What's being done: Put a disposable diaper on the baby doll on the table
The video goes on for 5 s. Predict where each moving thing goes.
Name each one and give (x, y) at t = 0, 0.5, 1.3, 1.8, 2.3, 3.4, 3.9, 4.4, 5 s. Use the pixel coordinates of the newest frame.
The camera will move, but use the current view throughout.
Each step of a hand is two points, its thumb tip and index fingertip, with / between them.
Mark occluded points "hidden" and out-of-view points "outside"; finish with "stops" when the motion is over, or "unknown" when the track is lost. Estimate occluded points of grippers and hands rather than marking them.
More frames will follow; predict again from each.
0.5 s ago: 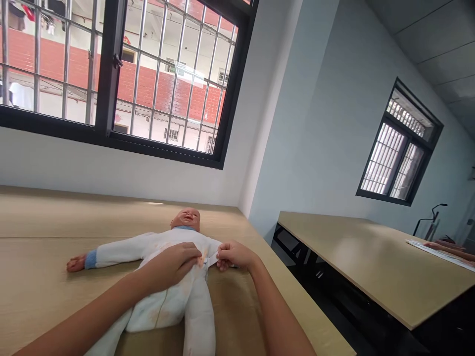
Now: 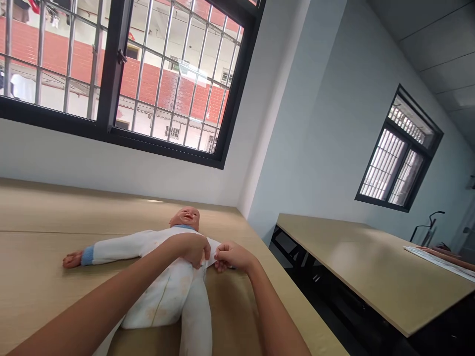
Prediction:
white printed disposable diaper: (165, 293) (165, 292) (165, 294) (160, 302) (160, 304) (162, 300) (164, 286) stops
left hand: (195, 268)/(204, 264) (201, 260)/(205, 265) (203, 266)/(196, 275) (205, 276)/(204, 286) (208, 270)/(201, 281) (204, 279)/(202, 288) (190, 250)/(190, 257) (174, 251)/(156, 254) (164, 247)/(152, 254)
right hand: (216, 259)/(218, 261) (216, 261)/(218, 263) (219, 260)/(222, 261) (211, 263)/(220, 268) (211, 276)/(217, 275) (199, 259)/(203, 259) (197, 257)/(193, 256) (187, 249)/(193, 260) (189, 253)/(195, 258)

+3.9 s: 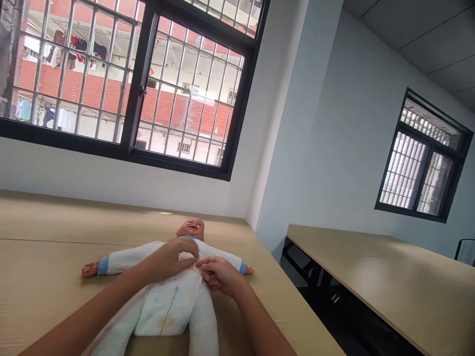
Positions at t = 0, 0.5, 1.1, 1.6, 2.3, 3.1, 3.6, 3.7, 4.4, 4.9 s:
white printed disposable diaper: (171, 297) (172, 296) (174, 296) (173, 295) (177, 290) (183, 287) (182, 287) (182, 287) (181, 289) (180, 293)
left hand: (196, 261)/(196, 268) (181, 263)/(165, 265) (172, 258)/(161, 264) (152, 284)/(166, 268) (159, 274)/(167, 276) (165, 268)/(174, 275) (167, 273)/(167, 278) (164, 274)/(165, 277) (167, 279)/(167, 271) (174, 299)/(174, 287)
right hand: (203, 269)/(200, 268) (194, 261)/(199, 271) (195, 265)/(201, 270) (200, 298)/(205, 282) (206, 279)/(198, 272) (211, 273)/(205, 269) (205, 274)/(204, 271) (206, 276)/(204, 271) (199, 281)/(203, 272) (186, 297)/(199, 279)

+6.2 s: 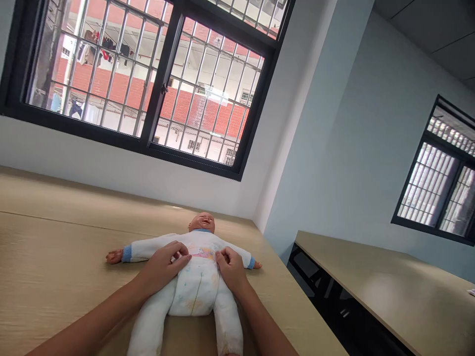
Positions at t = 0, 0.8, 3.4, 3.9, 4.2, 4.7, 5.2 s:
white printed disposable diaper: (196, 282) (193, 282) hidden hidden hidden outside outside
left hand: (189, 254)/(187, 258) (157, 257)/(159, 258) (189, 256)/(184, 254) unknown

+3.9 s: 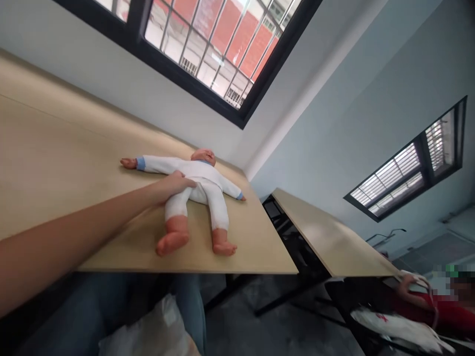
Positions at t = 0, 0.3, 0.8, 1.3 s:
white printed disposable diaper: hidden hidden (167, 339) (168, 327)

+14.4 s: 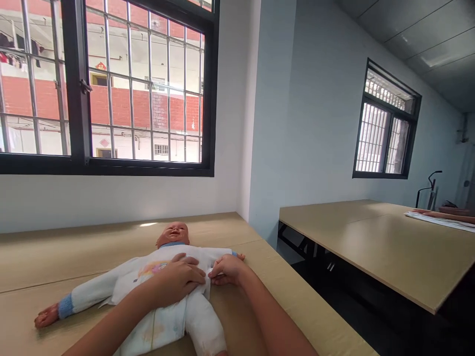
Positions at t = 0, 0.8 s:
left hand: (201, 282)/(206, 292) (199, 296)/(200, 276)

